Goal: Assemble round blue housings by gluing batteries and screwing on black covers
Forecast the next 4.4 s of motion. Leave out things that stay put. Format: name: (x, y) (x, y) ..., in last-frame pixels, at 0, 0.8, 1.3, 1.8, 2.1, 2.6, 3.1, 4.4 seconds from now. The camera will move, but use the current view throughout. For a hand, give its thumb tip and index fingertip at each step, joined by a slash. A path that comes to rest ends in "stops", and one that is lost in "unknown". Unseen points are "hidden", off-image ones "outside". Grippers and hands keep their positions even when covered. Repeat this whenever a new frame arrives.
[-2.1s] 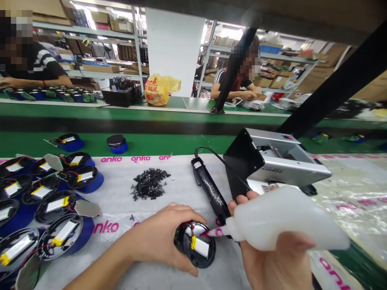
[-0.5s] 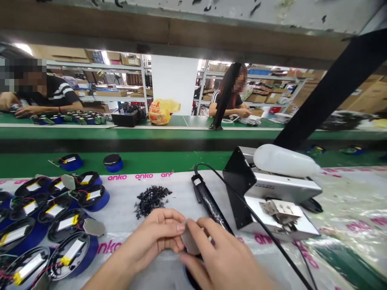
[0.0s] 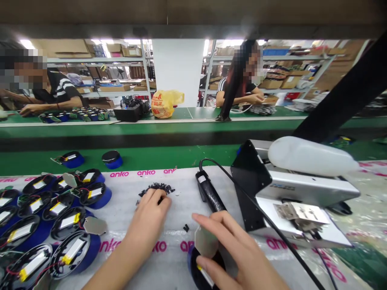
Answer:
left hand: (168, 202)/(174, 206) (192, 226)/(189, 224) (191, 226)/(186, 227) (192, 218)/(192, 234) (192, 215)/(187, 235) (192, 215)/(184, 237) (200, 230)/(195, 238) outside/(215, 244)
right hand: (206, 256)/(190, 224) (199, 235)/(199, 230) (198, 237)/(198, 232) (198, 239)/(198, 231) (197, 240)/(197, 233) (199, 239)/(198, 233) (211, 246)/(201, 226) (223, 271)/(214, 246)

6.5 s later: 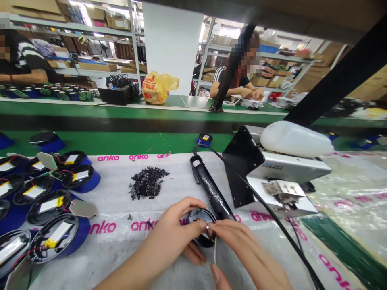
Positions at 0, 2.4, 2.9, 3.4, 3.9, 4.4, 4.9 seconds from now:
round black cover: hidden (331, 190) outside (264, 255) (235, 242) (207, 231) (205, 230)
right hand: (228, 255)/(213, 229) (315, 188)/(321, 175) (362, 259)/(334, 221) (252, 273)/(247, 227) (220, 263)/(227, 216) (201, 249)/(197, 209) (202, 245)/(196, 212)

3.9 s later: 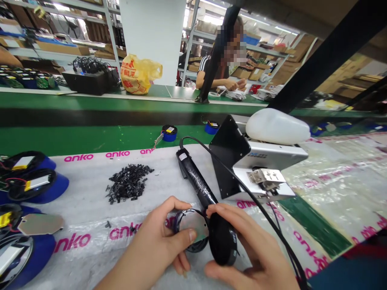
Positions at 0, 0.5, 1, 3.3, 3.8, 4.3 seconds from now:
round blue housing with battery and board: (191, 230) (187, 230) (185, 230) (196, 234) (199, 234) (202, 235)
round black cover: (223, 238) (194, 229) (192, 229) (203, 235) stops
black electric screwdriver: (196, 180) (196, 180) (196, 180) (342, 220) outside hidden
left hand: (202, 228)/(191, 212) (187, 221)/(192, 216) (189, 252)/(196, 211) (211, 230)/(206, 221) (212, 232)/(207, 212) (208, 244)/(215, 216)
right hand: (208, 262)/(214, 212) (189, 248)/(184, 208) (189, 244)/(182, 211) (268, 242)/(212, 181) unknown

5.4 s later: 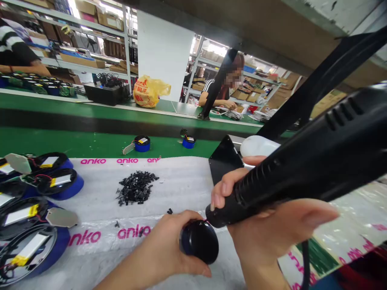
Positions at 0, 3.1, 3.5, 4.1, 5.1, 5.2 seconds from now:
round blue housing with battery and board: (197, 241) hidden (71, 117) stops
round blue housing with battery and board: (142, 144) (142, 144) (158, 175) (187, 229) (186, 228) (186, 225)
round black cover: (200, 241) hidden (68, 114) stops
black electric screwdriver: (299, 165) (195, 184) (196, 180) (211, 181) stops

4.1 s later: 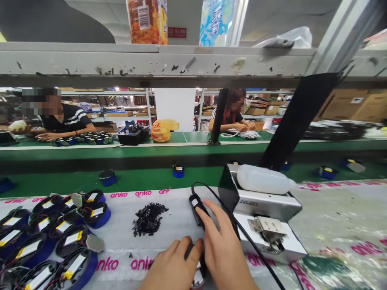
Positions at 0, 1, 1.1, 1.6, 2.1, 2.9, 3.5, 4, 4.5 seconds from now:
round blue housing with battery and board: (195, 271) (187, 265) (188, 261) (182, 263) (186, 256) (186, 258) (191, 266) (190, 265) (188, 263)
left hand: outside/(199, 245) (170, 226)/(169, 233) (171, 230)/(170, 234) (169, 236)/(170, 236) (172, 254)/(172, 252) (175, 264)/(175, 264) (179, 245)/(182, 243) (179, 250)/(183, 249) (178, 247)/(178, 230)
right hand: (211, 232)/(195, 211) (187, 242)/(183, 248) (189, 236)/(186, 240) (182, 250)/(168, 242) (186, 262)/(174, 263) (187, 276)/(182, 273) (188, 243)/(178, 253) (190, 247)/(180, 255) (189, 263)/(173, 240)

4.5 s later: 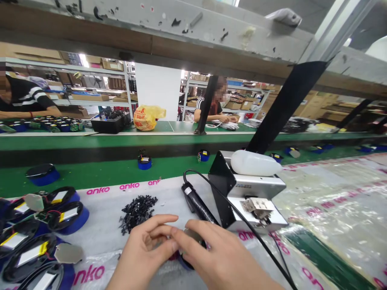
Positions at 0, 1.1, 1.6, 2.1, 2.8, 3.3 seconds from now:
round blue housing with battery and board: (190, 253) (199, 264) (199, 263) (191, 264) stops
left hand: (180, 240)/(177, 221) (200, 253)/(199, 241) (206, 249)/(203, 243) (198, 267)/(205, 253) (189, 271)/(197, 244) (192, 254)/(196, 242)

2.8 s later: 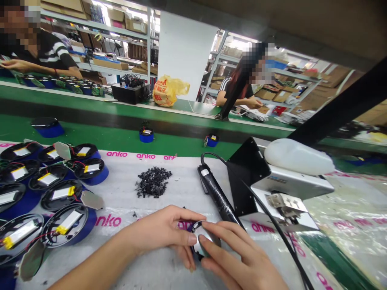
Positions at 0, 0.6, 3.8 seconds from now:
left hand: (206, 244)/(211, 222) (210, 230)/(208, 220) (213, 234)/(197, 226)
right hand: (210, 255)/(200, 241) (219, 248)/(202, 235) unknown

